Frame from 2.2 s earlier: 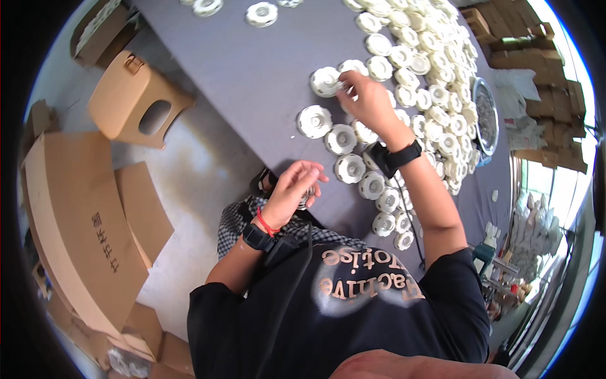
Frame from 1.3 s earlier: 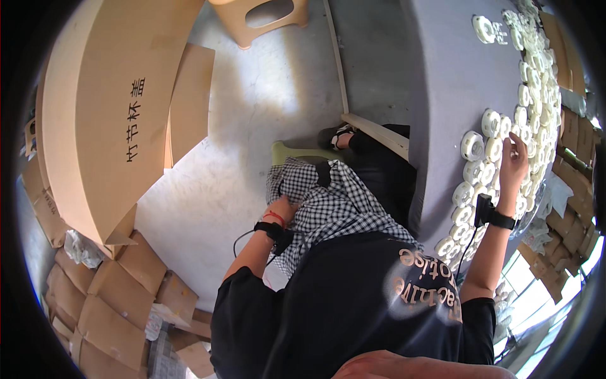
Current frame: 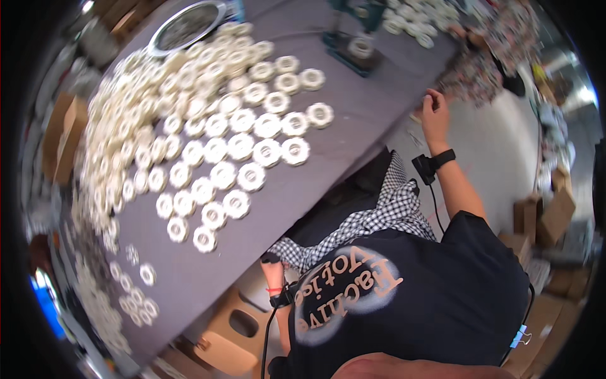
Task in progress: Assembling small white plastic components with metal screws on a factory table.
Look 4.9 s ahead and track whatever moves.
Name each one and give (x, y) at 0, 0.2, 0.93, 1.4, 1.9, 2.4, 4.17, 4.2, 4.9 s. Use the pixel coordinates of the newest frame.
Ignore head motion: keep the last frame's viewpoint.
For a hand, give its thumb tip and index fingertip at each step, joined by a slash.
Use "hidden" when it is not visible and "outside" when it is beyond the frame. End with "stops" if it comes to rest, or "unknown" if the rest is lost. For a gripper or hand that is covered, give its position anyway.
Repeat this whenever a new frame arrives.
green plastic stool: (310, 195) (310, 195) (310, 195) (310, 195) (310, 195) (310, 195) (323, 220) (324, 218) (332, 224)
left hand: (272, 250)/(276, 252) (282, 237)/(285, 234) (295, 148)/(283, 165) (225, 105)/(229, 119) (219, 117)/(214, 129) (272, 140)/(278, 144) (303, 306)/(304, 303) (303, 301)/(304, 299) (357, 230)/(368, 229)
right hand: (428, 96)/(427, 90) (442, 137)/(442, 133) (360, 245)/(360, 249) (344, 243)/(339, 249) (314, 219)/(314, 223) (366, 195)/(369, 195) (297, 245)/(292, 245) (298, 245)/(293, 244) (335, 232)/(328, 236)

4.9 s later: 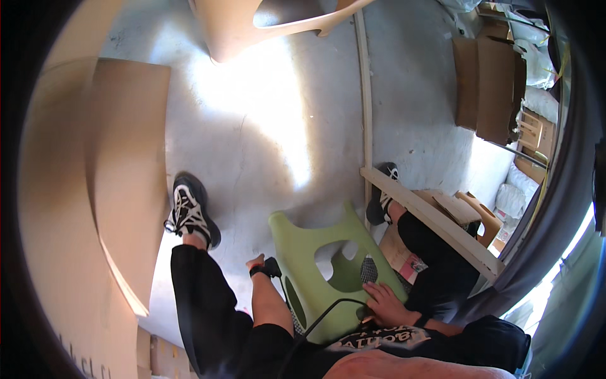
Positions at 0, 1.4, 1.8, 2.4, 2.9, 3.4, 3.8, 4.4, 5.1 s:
small bunch of metal springs: hidden hidden (418, 357) (450, 352) (505, 322) (514, 327) (515, 330) (505, 331) (510, 296)
green plastic stool: (331, 270) (334, 265) (401, 373) hidden hidden hidden hidden hidden hidden
left hand: (261, 254)/(253, 263) (303, 193)/(300, 184) (422, 354)/(416, 344) (472, 335)/(465, 338) (504, 327)/(509, 315) (520, 321)/(516, 313) (516, 331)/(521, 312) (509, 328)/(498, 326) (522, 287)/(530, 279)
right hand: (374, 315)/(371, 304) (349, 291)/(347, 282) (422, 366)/(430, 354) (472, 339)/(479, 333) (503, 306)/(507, 301) (509, 337)/(514, 330) (519, 336)/(519, 325) (502, 339)/(504, 336) (507, 300)/(512, 294)

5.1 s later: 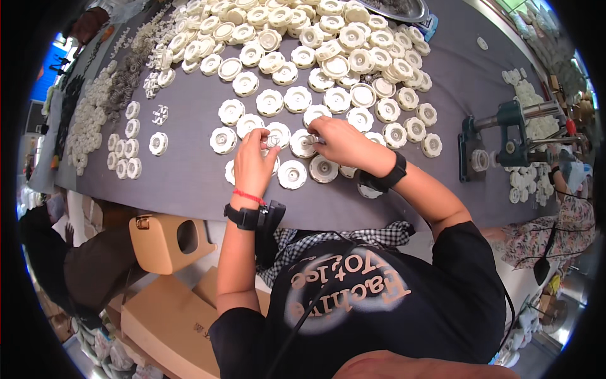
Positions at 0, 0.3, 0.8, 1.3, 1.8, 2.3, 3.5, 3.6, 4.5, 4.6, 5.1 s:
small bunch of metal springs: (313, 140) (306, 140) (308, 157) (292, 189) (306, 189) (290, 180) (243, 160) (240, 161) (232, 176) (226, 178) (227, 175)
left hand: (277, 147)/(267, 135) (277, 141)/(270, 129) (283, 184)/(277, 167) (287, 198)/(288, 195) (299, 189)/(297, 187) (275, 175)/(276, 167) (239, 176)/(236, 174) (235, 178)/(234, 174) (227, 180)/(229, 180) (214, 178)/(221, 180) (205, 169)/(219, 156)
right hand: (320, 143)/(316, 134) (311, 145)/(308, 136) (310, 165)/(297, 141) (303, 200)/(296, 179) (312, 203)/(306, 185) (300, 190)/(294, 173) (243, 161)/(245, 153) (240, 162)/(245, 154) (251, 155)/(229, 151) (251, 134)/(232, 130) (220, 141)/(220, 132)

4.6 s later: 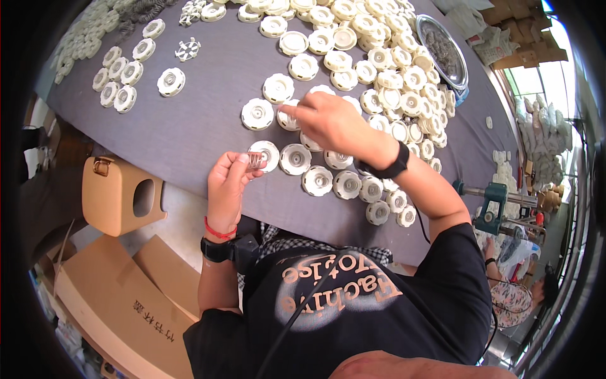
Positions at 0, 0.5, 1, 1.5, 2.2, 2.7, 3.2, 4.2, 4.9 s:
tangled bunch of metal springs: hidden hidden hidden hidden hidden hidden (423, 50) (340, 218) (328, 198)
left hand: (241, 155)/(248, 160) (242, 141)/(256, 132) (206, 140)/(193, 129) (206, 138)/(191, 126) (203, 149)/(188, 133) (259, 195)/(234, 179) (264, 193)/(241, 179) (348, 224)/(348, 200) (340, 206)/(336, 186)
right hand: (305, 125)/(289, 111) (273, 117)/(270, 106) (309, 65)/(310, 64) (353, 67)/(353, 57) (333, 85)/(334, 77) (433, 61)/(434, 57) (423, 59)/(424, 56) (359, 223)/(357, 207) (362, 143)/(363, 139)

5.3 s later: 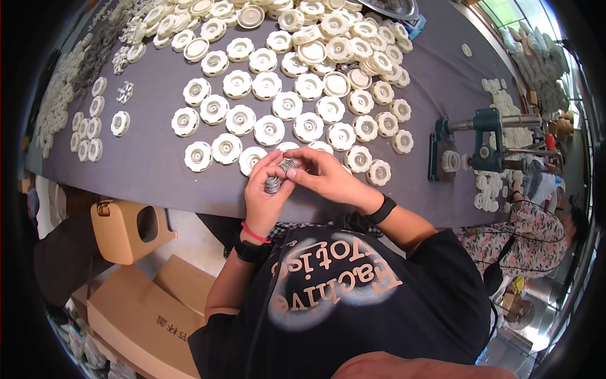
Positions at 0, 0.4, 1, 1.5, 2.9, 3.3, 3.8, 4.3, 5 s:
tangled bunch of metal springs: (279, 176) (287, 184) (291, 183) (283, 177) (298, 192) (285, 180) (311, 183) (306, 191) (301, 182)
left hand: (292, 179)/(285, 173) (291, 185)/(293, 182) (301, 183)/(300, 184) (303, 179)/(294, 161) (309, 191)/(304, 184) (308, 183)/(305, 173) (315, 187)/(314, 181) (311, 190)/(308, 184) (296, 179)/(295, 177)
right hand: (291, 173)/(286, 158) (307, 183)/(300, 171) (315, 178)/(318, 158) (320, 158)/(318, 154) (327, 202)/(324, 186) (349, 174)/(347, 151) (337, 172)/(330, 167) (331, 180)/(322, 176) (327, 189)/(330, 165)

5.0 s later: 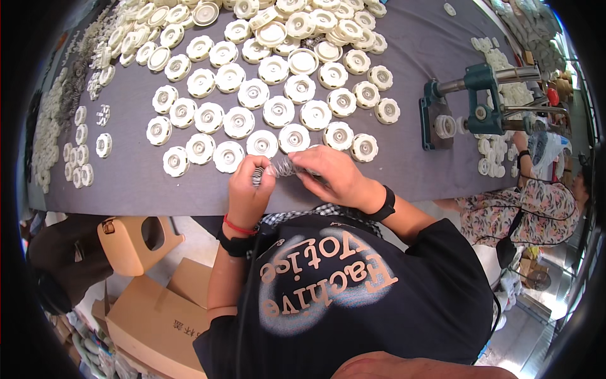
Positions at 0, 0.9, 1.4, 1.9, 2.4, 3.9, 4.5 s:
tangled bunch of metal springs: (273, 171) (285, 161) (290, 162) (287, 160) (289, 170) (263, 179) (258, 179)
metal coil spring: hidden (321, 146) (383, 77) (357, 61) stops
left hand: (270, 169)/(269, 167) (291, 156)/(291, 161) (292, 161)/(293, 144) (292, 170)/(288, 146) (280, 165)/(284, 157) (259, 178)/(260, 177) (253, 177)/(253, 184)
right hand: (301, 175)/(296, 150) (312, 153)/(312, 135) (390, 75)/(392, 73) (364, 74)/(362, 69) (305, 169)/(293, 156) (273, 166)/(272, 166) (270, 182)/(261, 161)

